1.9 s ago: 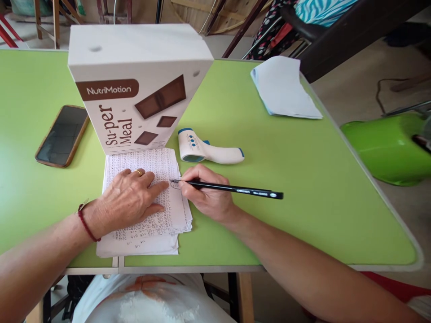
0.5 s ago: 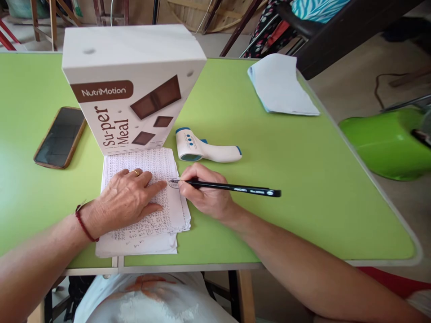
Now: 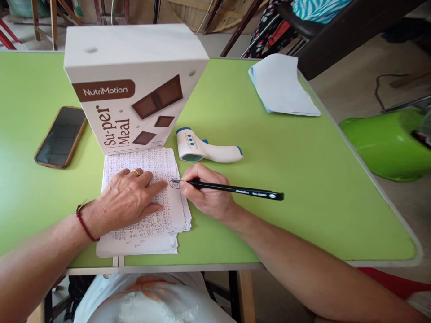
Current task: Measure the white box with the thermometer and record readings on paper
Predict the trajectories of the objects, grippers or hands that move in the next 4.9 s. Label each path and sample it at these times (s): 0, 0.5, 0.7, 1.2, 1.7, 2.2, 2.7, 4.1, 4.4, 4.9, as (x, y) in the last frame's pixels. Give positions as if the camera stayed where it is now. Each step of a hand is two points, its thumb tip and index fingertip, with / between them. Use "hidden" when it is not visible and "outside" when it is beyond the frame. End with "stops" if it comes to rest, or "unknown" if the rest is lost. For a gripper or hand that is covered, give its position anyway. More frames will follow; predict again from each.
white NutriMotion box: (133, 92) (133, 92) (133, 92) (133, 92) (133, 92) (133, 92) (118, 90) (162, 123) (180, 134) (178, 136)
white and blue infrared thermometer: (203, 149) (203, 149) (203, 149) (203, 149) (203, 149) (203, 149) (198, 148) (256, 189) (249, 186) (241, 183)
black pen: (228, 188) (232, 185) (231, 184) (233, 184) (242, 187) (173, 198) (158, 206) stops
left hand: (159, 206)/(161, 186) (159, 206)/(160, 186) (158, 206)/(159, 186) (158, 206)/(160, 187) (160, 213)/(160, 186) (156, 184)/(150, 173) (112, 132)/(82, 101) (140, 150)/(118, 126) (152, 168)/(126, 133) (156, 165)/(132, 134)
right hand: (182, 182)/(189, 190) (184, 180)/(191, 187) (184, 180)/(191, 187) (184, 179)/(191, 186) (188, 178)/(195, 185) (196, 177)/(185, 178) (203, 158)/(200, 140) (244, 234)/(204, 217) (225, 231)/(198, 207) (212, 230)/(193, 202)

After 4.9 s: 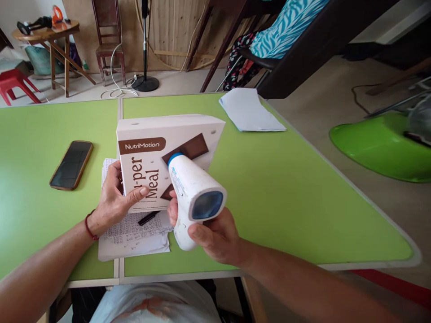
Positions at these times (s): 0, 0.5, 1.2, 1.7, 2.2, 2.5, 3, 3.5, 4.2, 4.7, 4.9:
white NutriMotion box: (166, 163) (166, 163) (128, 134) (129, 136) (129, 138) (132, 136) stops
white and blue infrared thermometer: (194, 197) (193, 197) (196, 162) (183, 167) stops
black pen: (150, 217) (150, 217) (150, 217) (150, 217) (157, 209) (208, 197) (189, 192) (189, 193) (193, 193) stops
left hand: (149, 187)/(132, 164) (150, 188)/(132, 165) (125, 168)/(103, 151) (122, 166)/(104, 145) (111, 166)/(88, 145) (129, 186)/(121, 183) (158, 213)/(156, 202) stops
right hand: (187, 232)/(177, 213) (185, 231)/(176, 212) (186, 185)/(188, 162) (188, 174)/(183, 162) (180, 199)/(177, 203) (188, 188)/(189, 195) (171, 192)/(172, 194) stops

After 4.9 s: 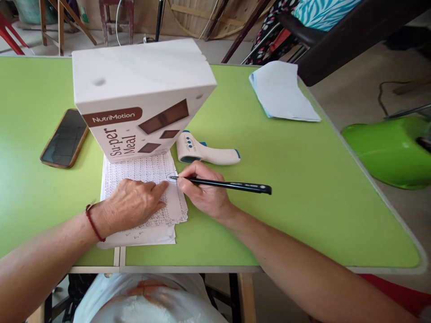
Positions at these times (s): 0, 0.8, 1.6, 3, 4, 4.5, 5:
white NutriMotion box: (141, 104) (141, 104) (141, 104) (138, 108) (174, 140) stops
white and blue infrared thermometer: (202, 152) (202, 152) (202, 152) (195, 149) (221, 184) (218, 188) (224, 190)
black pen: (221, 184) (222, 186) (226, 184) (167, 211) stops
left hand: (162, 201)/(160, 188) (161, 202)/(160, 189) (161, 202)/(159, 188) (135, 148)/(116, 119) (155, 173)/(135, 142) (153, 179)/(144, 144) (156, 181)/(145, 146)
right hand: (181, 178)/(184, 184) (182, 178)/(185, 186) (184, 176)/(187, 183) (197, 163)/(195, 142) (206, 207)/(190, 191) (197, 212)/(191, 201) (197, 214)/(192, 202)

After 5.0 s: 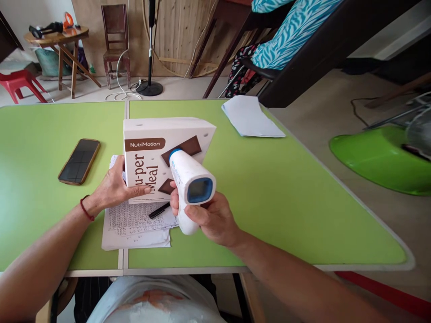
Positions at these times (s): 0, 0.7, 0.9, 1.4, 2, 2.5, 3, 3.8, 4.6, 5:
white NutriMotion box: (165, 160) (139, 133) (142, 133) (146, 133) stops
white and blue infrared thermometer: (191, 188) (190, 162) (190, 164) stops
black pen: (160, 210) (160, 210) (160, 210) (168, 199) (188, 185) (190, 188) (193, 190) (199, 191) (204, 192) (206, 191)
left hand: (153, 190)/(144, 164) (131, 166)/(117, 141) (133, 166)/(122, 144) (147, 186)/(146, 185) (163, 218)/(157, 199) stops
right hand: (180, 208)/(179, 203) (189, 169)/(190, 158) (193, 171)/(191, 160) (194, 192)/(190, 198) (176, 192)/(178, 193) (175, 192)/(178, 197) (176, 194)/(178, 197) (176, 193)/(180, 198) stops

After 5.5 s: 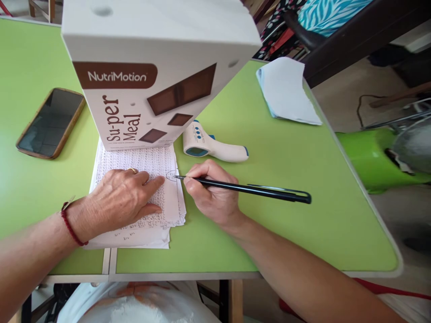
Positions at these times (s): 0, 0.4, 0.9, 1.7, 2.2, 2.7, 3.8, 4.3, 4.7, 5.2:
white NutriMotion box: (152, 77) (152, 77) (152, 77) (142, 73) (161, 98) (161, 104) (157, 80) (151, 81) (149, 80) (146, 79)
white and blue infrared thermometer: (208, 146) (208, 146) (208, 146) (205, 137) (219, 204) (208, 205) (224, 185) (201, 143) (211, 143) (211, 143)
black pen: (243, 188) (237, 186) (183, 191) (177, 182) (177, 182) (177, 182) (177, 182) (177, 182) (176, 186) (283, 187)
left hand: (155, 207)/(153, 184) (155, 206)/(152, 185) (156, 195)/(150, 180) (126, 127)/(103, 93) (137, 141)/(122, 122) (143, 141)/(120, 124) (136, 140)/(112, 109) (123, 134)/(104, 93) unknown
right hand: (188, 178)/(192, 185) (185, 179)/(191, 187) (210, 177)/(198, 180) (205, 150)/(208, 129) (180, 224)/(178, 208) (180, 219)/(171, 211) (185, 202)/(188, 183) (197, 150)/(200, 136) (199, 175)/(187, 173) (220, 170)/(218, 172)

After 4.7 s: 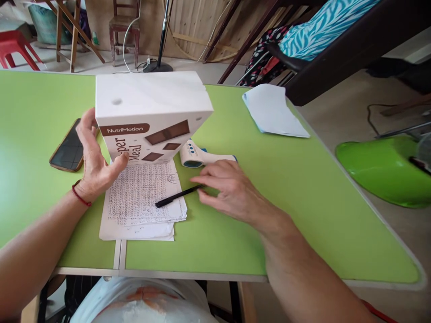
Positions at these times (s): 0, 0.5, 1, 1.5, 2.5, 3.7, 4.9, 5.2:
black pen: (180, 195) (262, 190) (224, 192) (221, 192) (224, 191) (228, 189) (231, 193) (202, 198)
right hand: (198, 184)/(188, 182) (211, 178)/(210, 179) (180, 183)/(186, 188) (180, 184)/(184, 189) (182, 183)/(187, 189) (185, 181)/(190, 188) (188, 183)/(194, 189) (206, 178)/(197, 180)

